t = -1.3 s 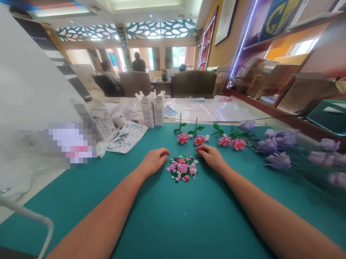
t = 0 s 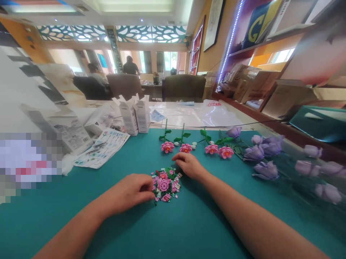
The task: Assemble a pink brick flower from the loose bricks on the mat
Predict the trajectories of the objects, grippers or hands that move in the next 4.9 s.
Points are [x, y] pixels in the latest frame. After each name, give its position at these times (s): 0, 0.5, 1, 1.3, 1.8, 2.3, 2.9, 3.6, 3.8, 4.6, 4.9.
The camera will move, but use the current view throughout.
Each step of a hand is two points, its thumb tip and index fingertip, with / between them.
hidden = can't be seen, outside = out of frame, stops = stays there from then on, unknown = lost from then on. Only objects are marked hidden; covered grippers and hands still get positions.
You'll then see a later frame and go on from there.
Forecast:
left hand: [154, 193]/[146, 196] [157, 174]/[160, 176] [154, 175]/[157, 175] [155, 176]/[159, 177] [158, 174]/[163, 174] [156, 174]/[157, 174] [155, 173]/[155, 173] [156, 173]/[155, 173] [156, 174]/[158, 170] [158, 177]/[160, 179] [159, 177]/[159, 183]
right hand: [178, 161]/[172, 161] [175, 173]/[172, 174] [177, 179]/[174, 179] [177, 177]/[175, 179] [168, 175]/[164, 177] [167, 180]/[164, 182] [165, 196]/[168, 199] [167, 184]/[165, 188] [167, 174]/[163, 176] [164, 173]/[162, 177] [163, 174]/[162, 178]

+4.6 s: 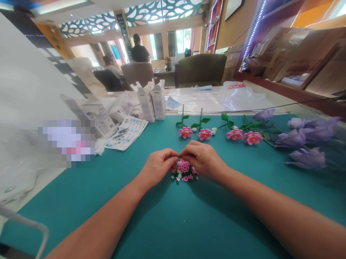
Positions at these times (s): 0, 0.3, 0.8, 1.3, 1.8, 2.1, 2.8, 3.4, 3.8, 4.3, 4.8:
small green brick: [179, 155] [180, 156] [179, 155] [180, 155] [179, 155] [178, 154] [179, 155] [178, 154] [172, 149] stops
small red brick: hidden hidden hidden hidden hidden [178, 152] [179, 152] [179, 152] [173, 146] stops
left hand: [179, 158]/[181, 161] [179, 159]/[179, 164] [178, 157]/[179, 159] [178, 158]/[179, 161] [179, 157]/[179, 161] [179, 155]/[179, 159] [179, 157]/[179, 161] [179, 155]/[178, 158] [174, 150]/[173, 151] stops
right hand: [184, 156]/[182, 158] [183, 156]/[182, 159] [181, 155]/[181, 155] [182, 155]/[183, 159] [182, 156]/[182, 160] [181, 153]/[181, 157] [183, 154]/[185, 160] [183, 149]/[182, 155] [196, 151]/[191, 152] [192, 167]/[189, 172] [176, 173]/[173, 174]

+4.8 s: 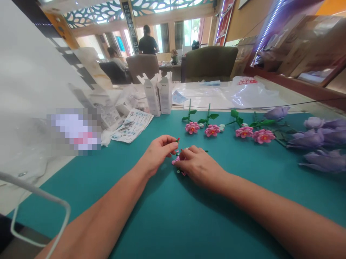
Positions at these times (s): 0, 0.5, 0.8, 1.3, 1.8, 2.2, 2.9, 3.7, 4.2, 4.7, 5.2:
small green brick: [177, 142] [179, 142] [180, 142] [178, 140] [182, 145] [184, 147] [183, 149] [185, 149] [185, 151] [183, 147] hidden
left hand: [180, 144]/[178, 143] [181, 144]/[178, 144] [184, 144]/[180, 144] [181, 142]/[177, 142] [181, 147]/[183, 146] [184, 149]/[184, 149] [184, 150]/[184, 156] [183, 151]/[184, 157] [184, 151]/[185, 156] [181, 149]/[185, 149] [182, 153]/[183, 156]
right hand: [181, 167]/[178, 168] [183, 169]/[184, 170] [181, 167]/[183, 165] [188, 151]/[185, 150] [190, 145]/[187, 144] [189, 147]/[185, 147] [187, 150]/[185, 151] [189, 150]/[187, 152] [190, 151]/[188, 154] [189, 148]/[186, 147] [194, 156]/[188, 156]

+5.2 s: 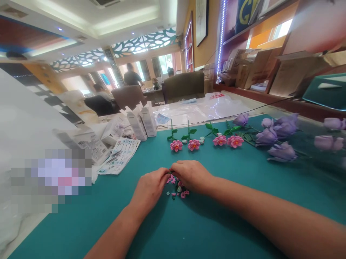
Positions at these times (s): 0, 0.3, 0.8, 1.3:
right hand: [180, 174]/[176, 176] [181, 174]/[176, 176] [179, 173]/[175, 176] [173, 170]/[172, 172]

